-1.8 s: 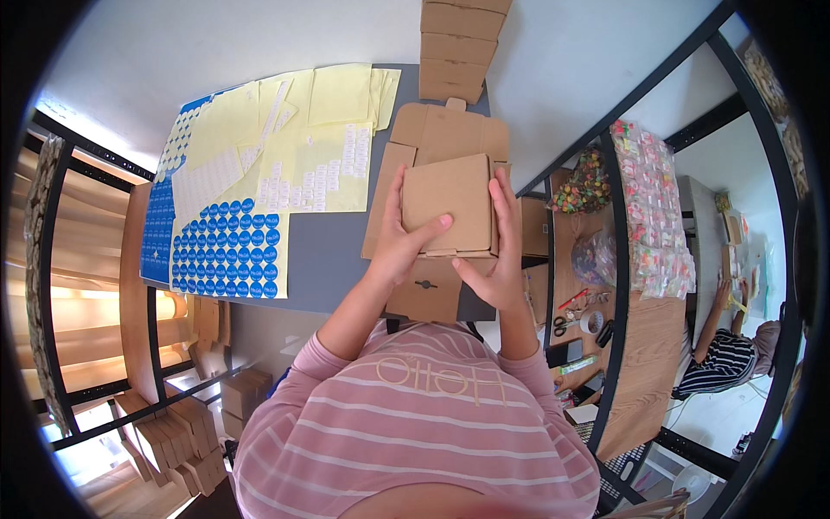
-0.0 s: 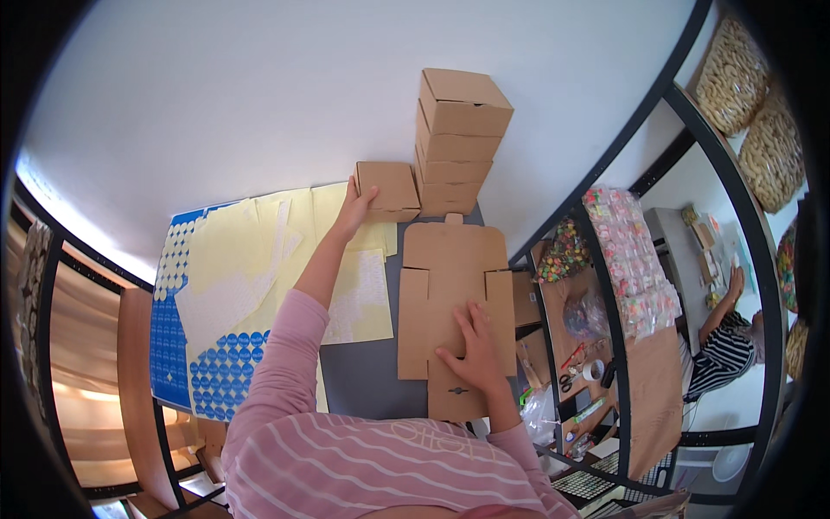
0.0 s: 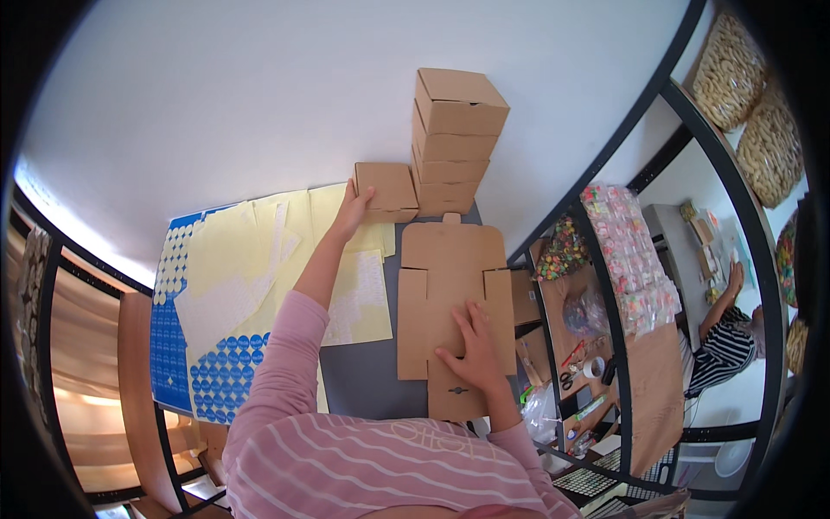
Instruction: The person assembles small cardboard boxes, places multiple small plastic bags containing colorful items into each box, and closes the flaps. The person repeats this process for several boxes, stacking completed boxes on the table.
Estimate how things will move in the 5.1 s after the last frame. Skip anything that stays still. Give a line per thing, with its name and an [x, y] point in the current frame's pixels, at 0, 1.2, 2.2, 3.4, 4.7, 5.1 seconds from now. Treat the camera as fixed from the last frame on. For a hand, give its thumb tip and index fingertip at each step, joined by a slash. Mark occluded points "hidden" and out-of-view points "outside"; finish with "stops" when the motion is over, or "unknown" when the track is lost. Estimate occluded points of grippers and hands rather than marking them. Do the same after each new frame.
foldable cardboard box with open lid: [454, 298] [467, 327] [474, 338] [537, 327] [527, 295] [469, 312]
left hand: [370, 187]/[352, 179] [414, 333]/[393, 308] [426, 342]/[423, 323] [506, 400]/[471, 330] [490, 363]/[474, 321] [440, 365]/[421, 324]
right hand: [440, 350]/[456, 311] [492, 343]/[512, 313] [511, 335]/[492, 316] [582, 352]/[555, 326] [530, 344]/[550, 320] [495, 359]/[502, 335]

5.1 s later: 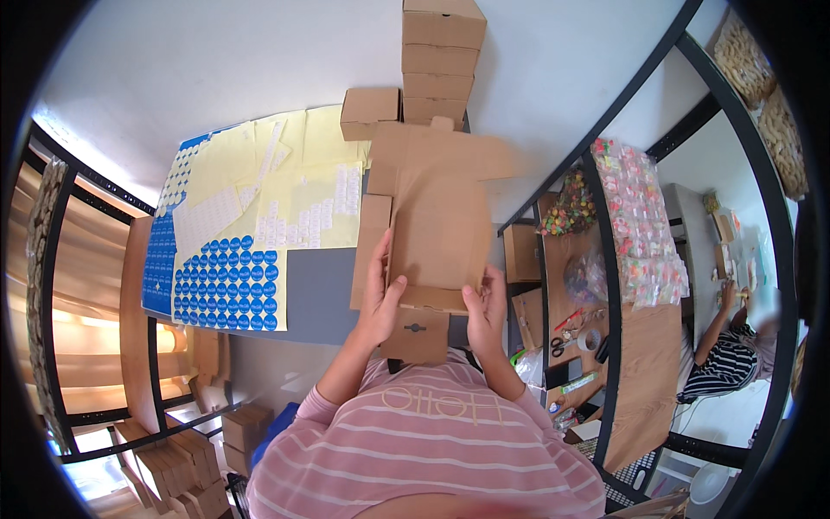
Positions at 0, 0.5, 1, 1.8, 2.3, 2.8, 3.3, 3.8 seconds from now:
foldable cardboard box with open lid: [438, 227] [424, 239] stops
small plastic bag of colorful items: hidden hidden hidden hidden hidden [458, 257] [437, 262] [443, 269]
small plastic bag of colorful items: hidden hidden [637, 297] [633, 312] [589, 295] [457, 252] [389, 190] [402, 197]
left hand: [401, 281]/[387, 234] [405, 309]/[374, 278] [487, 325]/[486, 307] [519, 323]/[527, 303] [545, 304]/[555, 292] [449, 259]/[460, 235] [389, 188]/[396, 168] [400, 197]/[405, 174]
right hand: [463, 286]/[476, 262] [525, 289]/[528, 284] [615, 311]/[636, 309] [621, 329]/[632, 324] [576, 321]/[596, 314] [473, 261]/[498, 220] [442, 264]/[453, 225] [449, 280]/[441, 256]

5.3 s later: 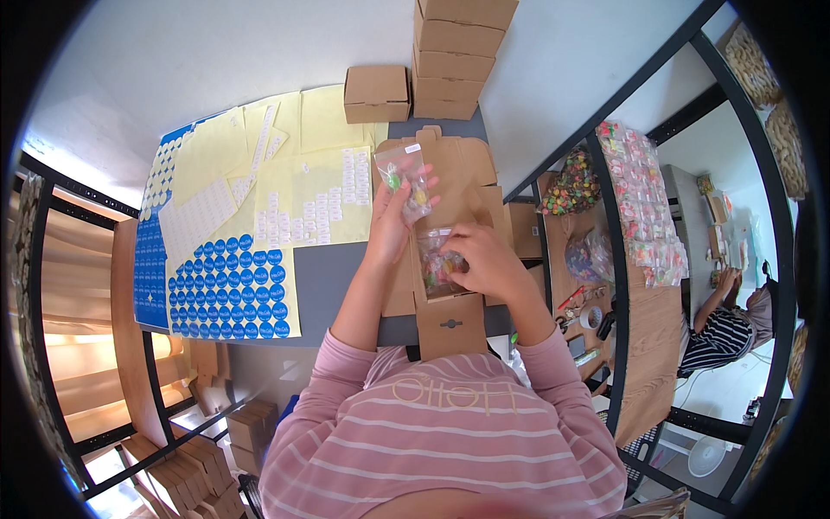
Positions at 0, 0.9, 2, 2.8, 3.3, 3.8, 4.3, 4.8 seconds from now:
small plastic bag of colorful items: [406, 183] [468, 235] [469, 255] [469, 255] [469, 255] [469, 255] hidden hidden
small plastic bag of colorful items: hidden hidden hidden hidden hidden hidden [461, 188] [468, 254]
small plastic bag of colorful items: hidden hidden hidden hidden hidden hidden [427, 169] [374, 156]
small plastic bag of colorful items: hidden hidden [653, 272] [644, 286] [640, 310] [566, 229] [433, 193] [394, 178]
left hand: [406, 181]/[410, 158] [420, 197]/[396, 154] [366, 188]/[362, 165] [380, 231]/[374, 210] [394, 226]/[390, 205] [442, 215]/[450, 192] [420, 180]/[434, 168] [375, 168]/[383, 150]
right hand: [451, 273]/[444, 256] [476, 240]/[475, 215] [653, 280]/[646, 287] [652, 288]/[646, 288] [648, 319]/[641, 312] [590, 242]/[590, 214] [452, 207]/[470, 184] [467, 252]/[445, 215]

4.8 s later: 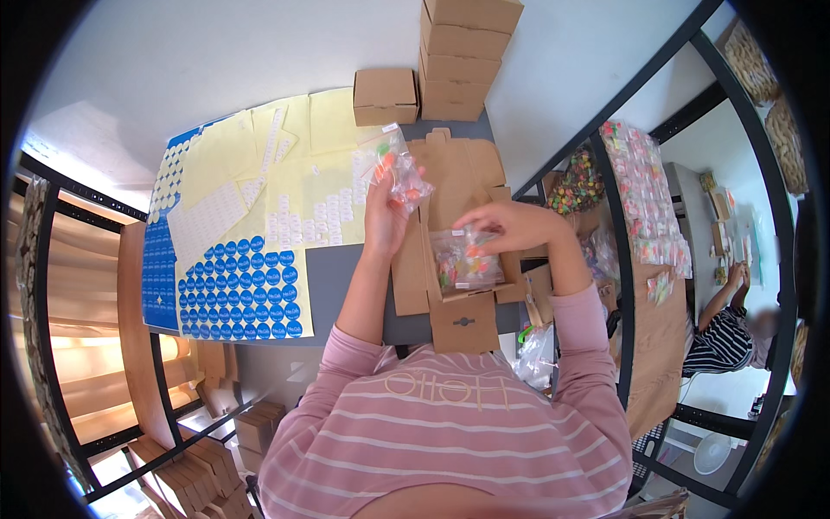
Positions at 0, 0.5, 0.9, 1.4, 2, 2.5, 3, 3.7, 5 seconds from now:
small plastic bag of colorful items: [384, 158] [415, 161] [439, 185] [462, 246] [455, 254] [453, 255] [455, 265] hidden hidden
small plastic bag of colorful items: [403, 179] [421, 182] [430, 197] [418, 184] [417, 186] [423, 188] [486, 244] [483, 256] [487, 259]
left hand: [385, 169]/[392, 152] [410, 177]/[419, 159] [436, 202]/[438, 174] [419, 185]/[426, 161] [414, 185]/[422, 161] [420, 187]/[434, 165] [467, 235]/[467, 197] [463, 279]/[471, 255] [454, 226]/[460, 199]
right hand: [476, 251]/[454, 215] [448, 225]/[441, 196] [460, 186]/[461, 172] [472, 241]/[483, 198] [462, 258]/[469, 210] [459, 277]/[452, 250] [495, 249]/[505, 213] [499, 262]/[505, 236] [667, 292]/[669, 278]

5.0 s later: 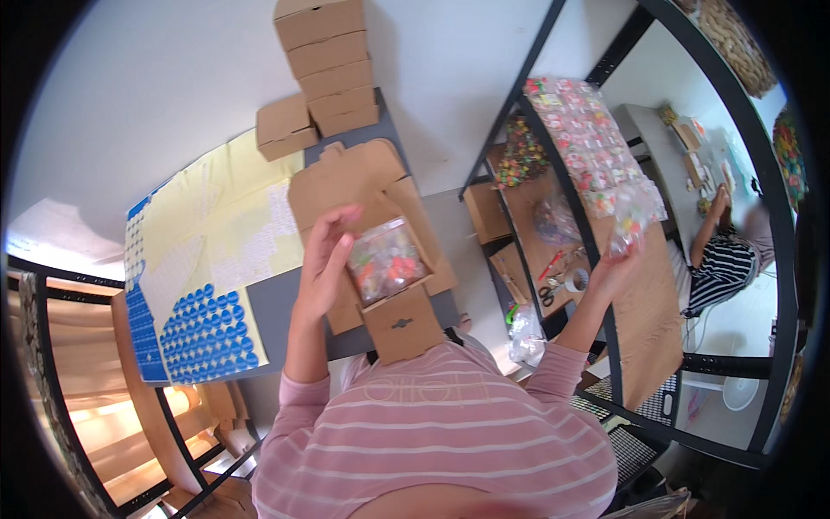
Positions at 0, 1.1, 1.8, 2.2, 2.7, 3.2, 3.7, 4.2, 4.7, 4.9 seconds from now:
small plastic bag of colorful items: hidden [389, 223] [387, 254] [389, 254] [376, 269] [376, 269] [376, 269] hidden hidden hidden
small plastic bag of colorful items: hidden [328, 215] [324, 216] [328, 218] [345, 227] [359, 206] [357, 233] [370, 248] [370, 251] [376, 248]
small plastic bag of colorful items: [628, 223] [330, 227] [328, 226] [332, 227] [341, 246] [331, 239] [329, 236] [316, 215] [323, 220] [333, 226]
left hand: [348, 238]/[353, 209] [313, 191]/[342, 180] [308, 192]/[338, 177] [312, 194]/[341, 177] [340, 209]/[357, 190] [348, 218]/[342, 178] [346, 225]/[342, 190] [291, 191]/[306, 166] [298, 190]/[319, 167] [305, 196]/[330, 167]
right hand: [633, 242]/[633, 227] [388, 242]/[403, 220] [399, 247]/[386, 211] [396, 231]/[386, 193] [361, 216]/[360, 183] [378, 194]/[382, 182] [367, 241]/[367, 217] [364, 256]/[364, 235] [376, 259]/[377, 239] [361, 243]/[365, 209]

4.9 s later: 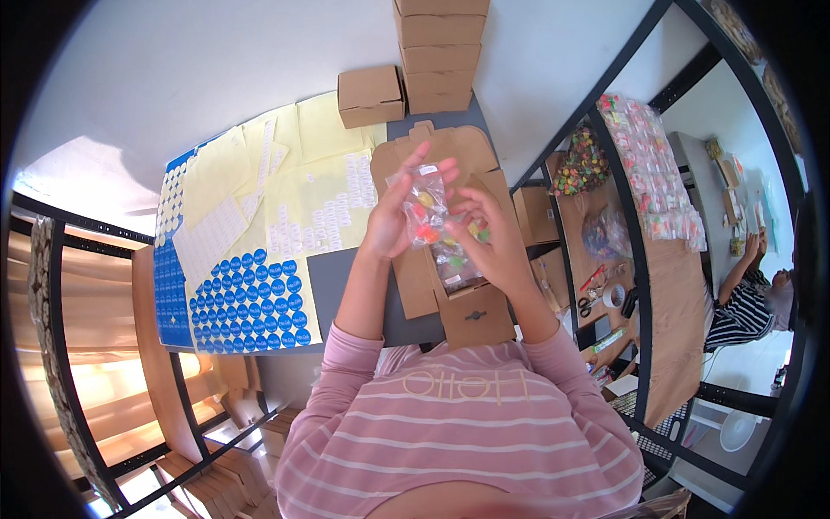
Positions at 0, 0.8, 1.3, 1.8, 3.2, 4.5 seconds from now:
small plastic bag of colorful items: [467, 236] [456, 238] [456, 238] [449, 239] hidden hidden
small plastic bag of colorful items: [427, 206] [512, 217] [491, 236] [482, 241] [473, 237] [493, 245]
left hand: [404, 170]/[426, 144] [443, 241]/[450, 204] [452, 271]/[461, 211] [453, 260]/[453, 194] [419, 246]/[429, 188] [549, 289]/[550, 257]
right hand: [452, 228]/[461, 194] [519, 232]/[524, 199] [503, 249]/[507, 217] [499, 252]/[506, 212] [441, 281]/[434, 251] [696, 237]/[689, 242]

